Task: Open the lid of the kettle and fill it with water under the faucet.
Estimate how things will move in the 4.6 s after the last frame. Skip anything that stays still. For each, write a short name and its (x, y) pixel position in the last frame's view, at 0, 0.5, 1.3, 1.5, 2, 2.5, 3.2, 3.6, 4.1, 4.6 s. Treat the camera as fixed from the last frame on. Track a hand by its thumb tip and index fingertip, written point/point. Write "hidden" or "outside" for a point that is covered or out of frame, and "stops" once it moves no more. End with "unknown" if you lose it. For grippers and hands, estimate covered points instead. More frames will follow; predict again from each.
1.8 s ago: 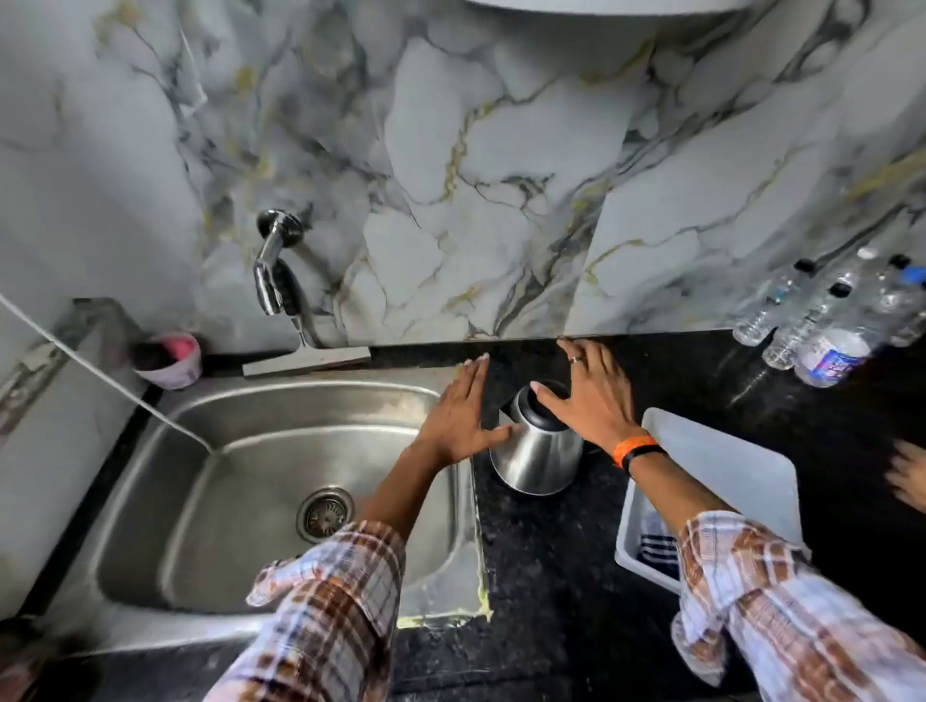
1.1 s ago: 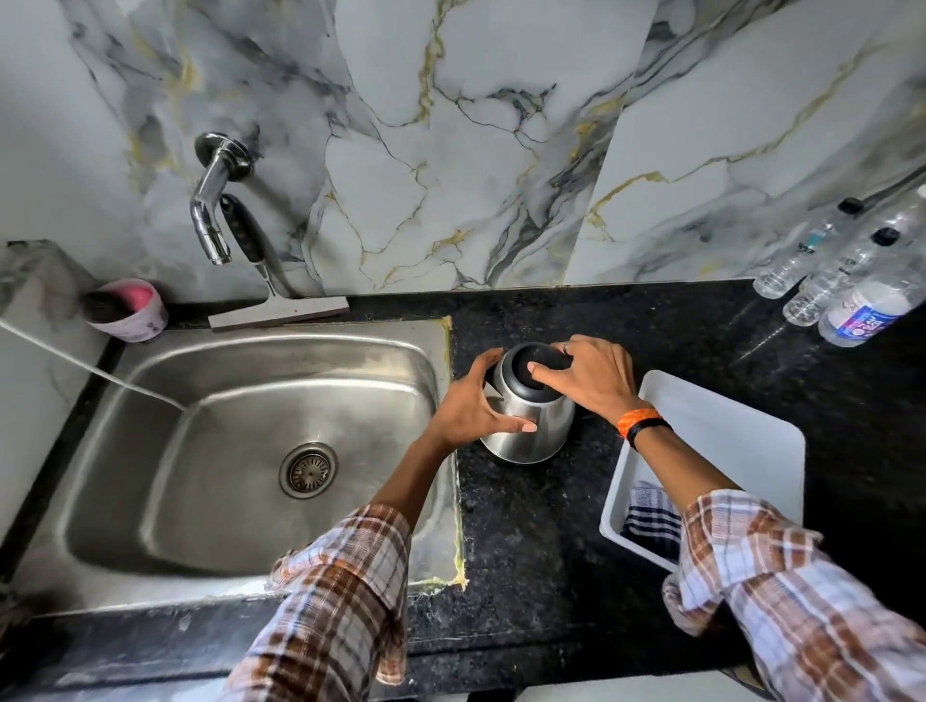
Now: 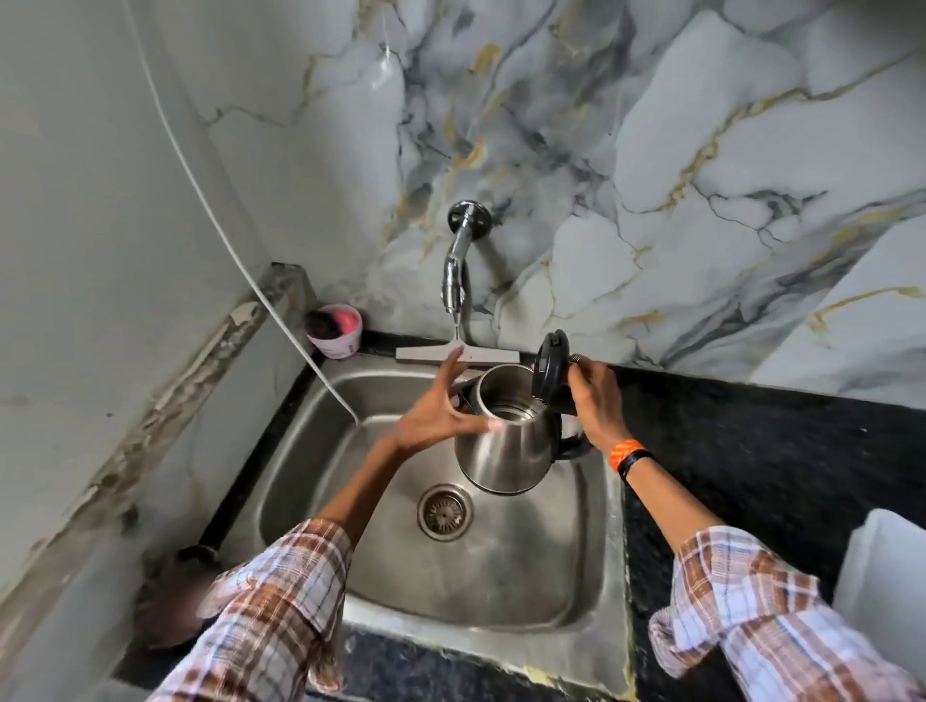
stainless steel kettle with black lid: (506, 434) (459, 370) (461, 379) stops
left hand: (499, 432)/(465, 350) (479, 269)/(456, 257) (457, 381)/(451, 343) (459, 395)/(449, 344) (461, 389)/(451, 340) (459, 391)/(449, 341) (455, 390)/(445, 342) (444, 373)/(443, 340) (450, 288)/(461, 295) (476, 294)/(444, 296)
right hand: (568, 363)/(565, 391) (508, 310)/(513, 338) (504, 316)/(496, 333) (506, 315)/(506, 335) (508, 316)/(513, 338) (506, 316)/(509, 340) (501, 315)/(502, 336) (500, 315)/(499, 340) (501, 318)/(500, 340) (499, 314)/(488, 332)

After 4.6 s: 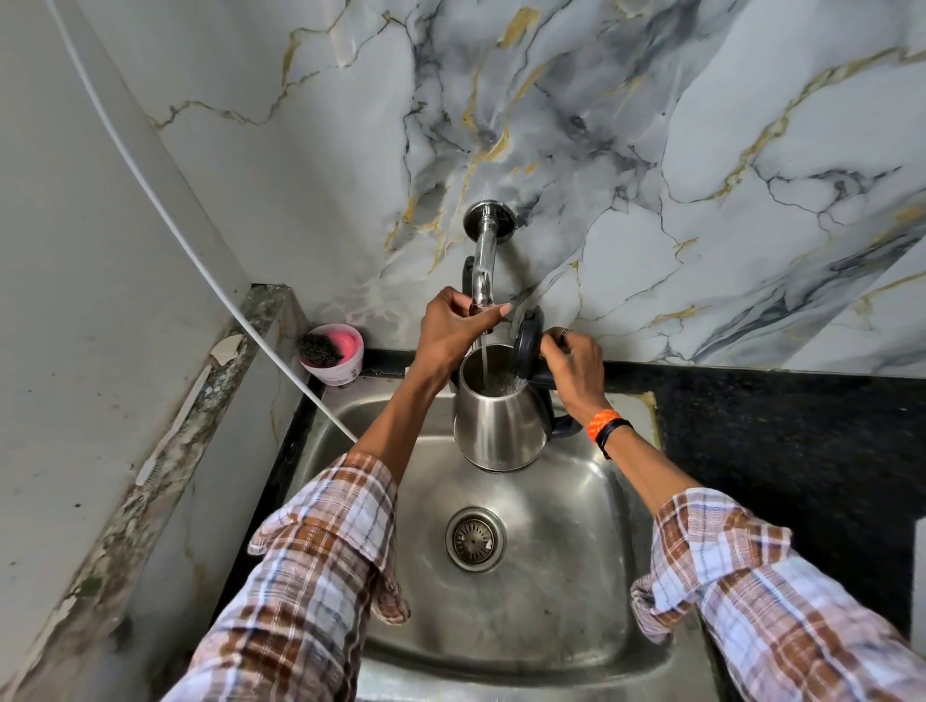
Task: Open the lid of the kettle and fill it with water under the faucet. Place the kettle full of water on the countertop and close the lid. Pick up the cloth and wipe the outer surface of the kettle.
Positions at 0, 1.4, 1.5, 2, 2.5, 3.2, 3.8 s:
stainless steel kettle with black lid: (501, 412) (845, 570) (857, 577) (857, 584) (846, 575) stops
left hand: (509, 308)/(472, 313) (882, 623)/(813, 516) (896, 630)/(800, 517) (903, 634)/(801, 525) outside outside (906, 667)/(871, 613)
right hand: (544, 332)/(533, 354) outside/(916, 504) outside (903, 554)/(895, 507) outside outside outside

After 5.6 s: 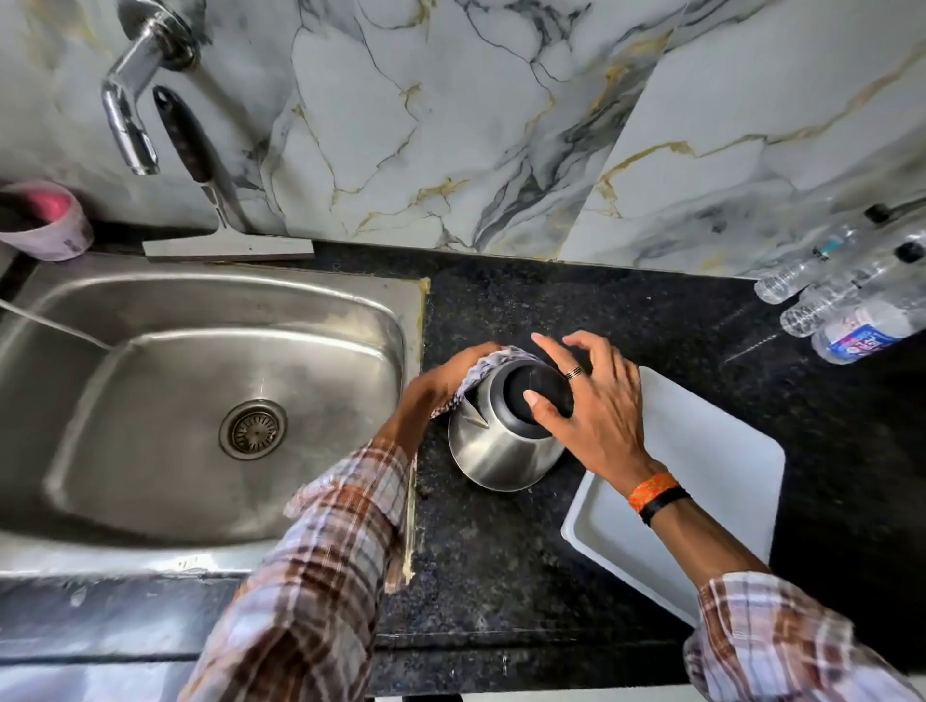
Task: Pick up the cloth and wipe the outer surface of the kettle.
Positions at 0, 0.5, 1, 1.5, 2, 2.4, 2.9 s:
striped cloth: (477, 375) (484, 376) (499, 472) (511, 482) (527, 481) (535, 499) (557, 525)
left hand: (509, 375)/(523, 358) (495, 372)/(503, 374) (518, 476)/(454, 435) (550, 466)/(473, 452) (576, 452)/(498, 475) (537, 507)/(488, 492) (568, 509)/(566, 491)
right hand: (533, 392)/(541, 335) (531, 393)/(542, 329) (530, 393)/(540, 330) (532, 394)/(539, 331) (538, 398)/(541, 335) (610, 462)/(626, 429) (593, 500)/(584, 481)

